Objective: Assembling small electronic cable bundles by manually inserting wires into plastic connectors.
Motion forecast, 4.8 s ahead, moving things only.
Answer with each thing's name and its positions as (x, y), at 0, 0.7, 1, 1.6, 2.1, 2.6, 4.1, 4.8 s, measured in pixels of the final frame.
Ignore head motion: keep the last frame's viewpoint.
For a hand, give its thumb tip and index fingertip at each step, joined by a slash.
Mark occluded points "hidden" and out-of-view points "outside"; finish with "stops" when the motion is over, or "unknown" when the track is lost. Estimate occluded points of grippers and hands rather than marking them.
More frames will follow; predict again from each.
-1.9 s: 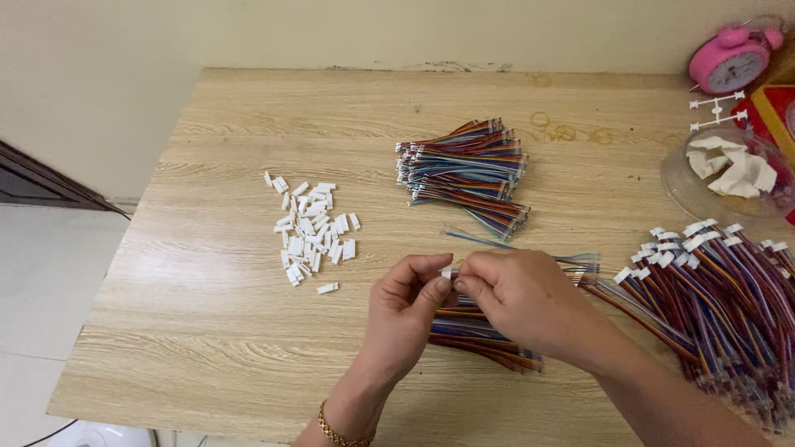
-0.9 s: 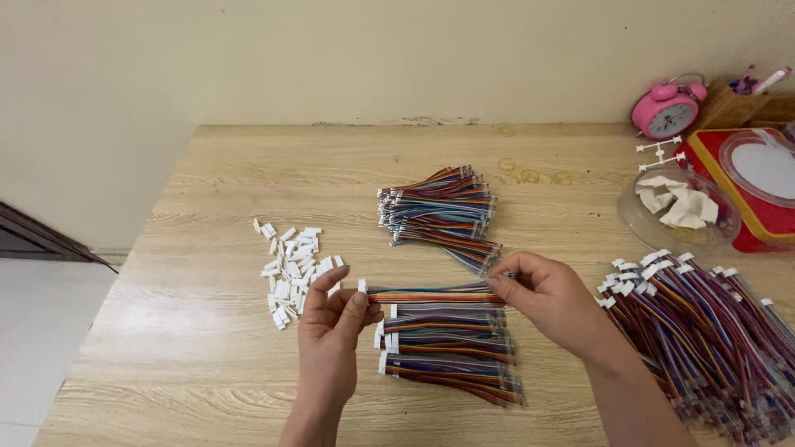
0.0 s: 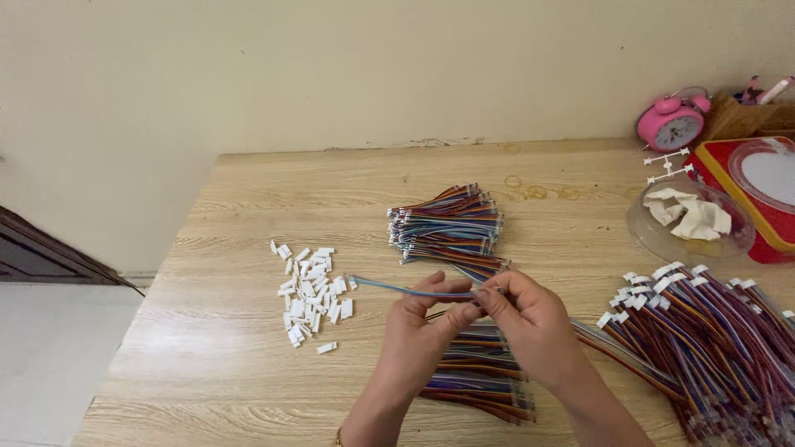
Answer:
multicolored wire bundle with white connector: (441, 296) (438, 297) (432, 299) (444, 299) (465, 306) (466, 315) (469, 322) (495, 341)
left hand: (474, 313)/(473, 298) (457, 294)/(463, 291) (466, 303)/(471, 298) (435, 289)/(439, 292) (404, 287)/(410, 292) (443, 299)/(447, 299) (443, 305)/(446, 303) (427, 335)/(434, 340)
right hand: (485, 295)/(481, 298) (491, 292)/(486, 298) (482, 297)/(478, 300) (496, 301)/(493, 304) (532, 299)/(525, 305) (456, 306)/(451, 295) (458, 312)/(453, 307) (483, 293)/(479, 295)

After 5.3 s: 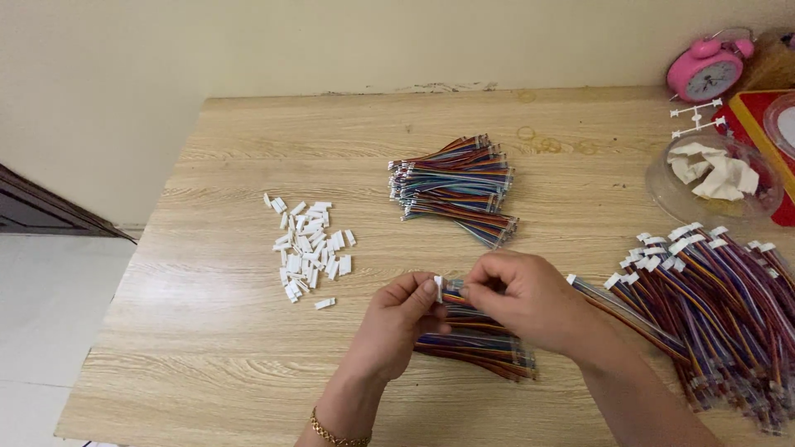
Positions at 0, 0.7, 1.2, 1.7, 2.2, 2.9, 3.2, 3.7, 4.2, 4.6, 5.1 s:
multicolored wire bundle with white connector: (497, 296) (499, 296) (510, 296) (511, 296) (512, 295) (520, 296) (520, 294) (523, 294) (522, 294) (526, 296) (509, 294)
left hand: (431, 281)/(444, 285) (430, 284)/(443, 286) (431, 283)/(442, 290) (433, 282)/(443, 288) (437, 283)/(447, 284) (444, 286)/(454, 285) (448, 288)/(454, 284) (451, 289)/(456, 286) (452, 291)/(461, 290) (456, 297)/(462, 291) (446, 287)/(457, 288)

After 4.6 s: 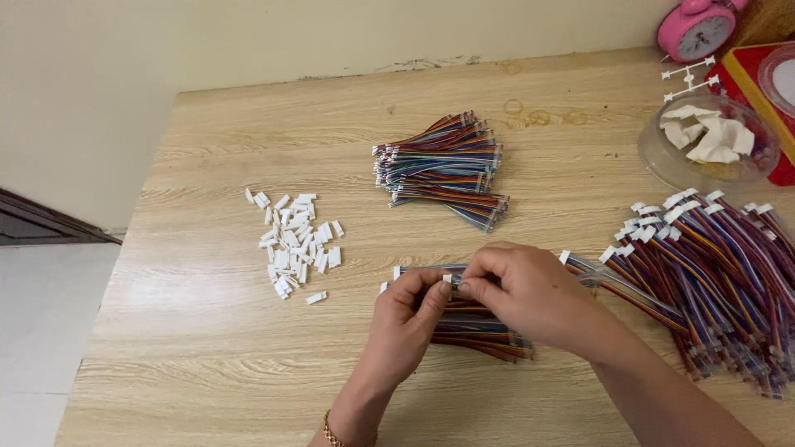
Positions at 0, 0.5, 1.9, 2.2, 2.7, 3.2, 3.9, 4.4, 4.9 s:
multicolored wire bundle with white connector: (515, 283) (498, 282) (510, 282) (513, 283) (509, 280) (508, 280) (515, 286) (484, 286) (477, 299)
left hand: (445, 288)/(452, 282) (435, 279)/(447, 280) (430, 275)/(442, 279) (434, 276)/(444, 278) (438, 281)/(451, 279) (438, 279)/(450, 280) (446, 292)/(457, 283) (415, 282)/(427, 276) (412, 292)/(420, 286)
right hand: (462, 288)/(470, 282) (459, 289)/(466, 281) (463, 281)/(474, 276) (460, 282)/(474, 274) (463, 281)/(474, 275) (456, 284)/(465, 272) (457, 291)/(464, 288) (451, 285)/(453, 278) (429, 293)/(436, 290)

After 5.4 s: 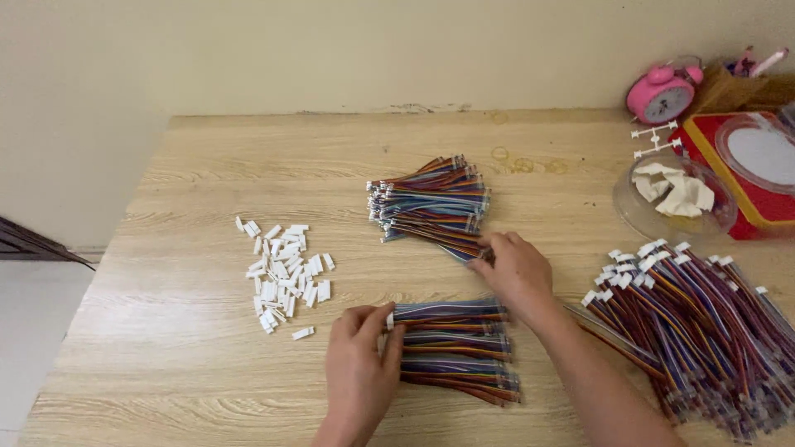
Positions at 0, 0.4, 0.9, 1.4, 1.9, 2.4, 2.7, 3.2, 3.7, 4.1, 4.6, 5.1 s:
multicolored wire bundle: (441, 242) (447, 235) (441, 238) (382, 275) (393, 287) (403, 280) (409, 288) (419, 276) (413, 280) (414, 278) (421, 276) (445, 286)
left hand: (397, 329)/(388, 305) (415, 346)/(408, 321) (429, 305)/(441, 292) (420, 283)/(427, 271) (431, 293)/(440, 284) (399, 277)/(413, 269) (327, 259)/(341, 250) (443, 301)/(456, 284) (445, 295)/(460, 293) (435, 290)/(454, 299) (418, 284)/(431, 287) (362, 271)/(374, 264)
right hand: (470, 266)/(486, 241) (493, 223)/(496, 212) (488, 245)/(486, 235) (452, 312)/(453, 270) (461, 297)/(456, 294) (467, 311)/(466, 311) (474, 310)/(472, 311) (489, 289)/(483, 287) (483, 299)/(479, 292) (485, 300)/(479, 295) (493, 305)/(488, 298) (511, 298)/(504, 298)

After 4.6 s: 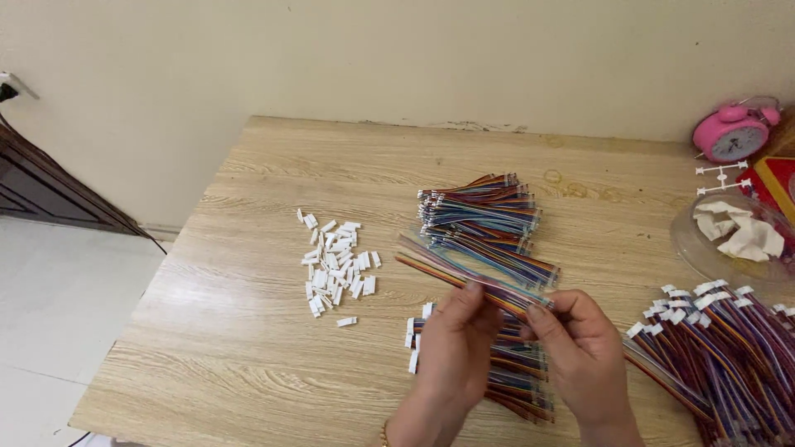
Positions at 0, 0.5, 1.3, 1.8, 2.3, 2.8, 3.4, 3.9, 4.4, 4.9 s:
multicolored wire bundle: (472, 276) (494, 289) (488, 291) (501, 298) (506, 313) (503, 291) (512, 309) (511, 312) (515, 307) (515, 313)
small white plastic connector: (347, 322) (347, 322) (347, 322) (347, 322) (347, 322) (347, 322) (360, 316) (371, 312) (469, 326) (458, 310)
left hand: (469, 283)/(481, 287) (415, 264)/(426, 260) (470, 291)/(476, 288) (478, 298)/(482, 284) (475, 301)/(479, 297) (466, 294)/(469, 292) (402, 319)/(392, 290) (377, 314)/(373, 308) (464, 328)/(465, 312) (447, 311)/(453, 293)
right hand: (541, 314)/(536, 307) (559, 311)/(552, 311) (487, 307)/(479, 293) (491, 313)/(481, 304) (499, 318)/(495, 314) (491, 307)/(483, 301) (485, 318)/(486, 321) (485, 322)/(485, 330) (485, 325)/(479, 330) (487, 328)/(488, 337)

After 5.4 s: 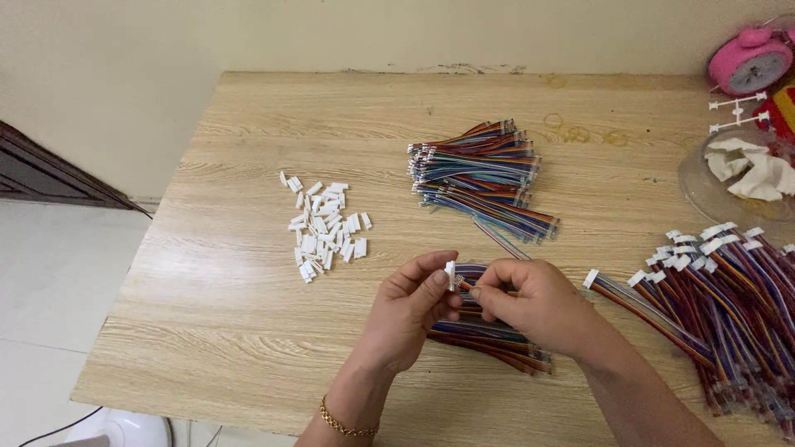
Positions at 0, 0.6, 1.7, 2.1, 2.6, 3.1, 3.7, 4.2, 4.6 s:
multicolored wire bundle: (509, 273) (521, 279) (540, 285) (540, 285) (544, 286) stops
small white plastic connector: (451, 274) (454, 276) (460, 277) (460, 278) (462, 277) (463, 281) (467, 278) stops
left hand: (443, 274)/(455, 256) (444, 274)/(457, 258) (453, 280)/(461, 262) (456, 283)/(463, 264) (458, 284)/(466, 265) (456, 285)/(463, 267) (464, 285)/(470, 266) stops
right hand: (475, 294)/(482, 306) (476, 298)/(483, 308) (484, 301)/(496, 301) (483, 295)/(494, 305) (483, 297)/(491, 300) (485, 295)/(491, 297) (490, 297)/(497, 295) (486, 291)/(492, 290) (488, 288)/(493, 287)

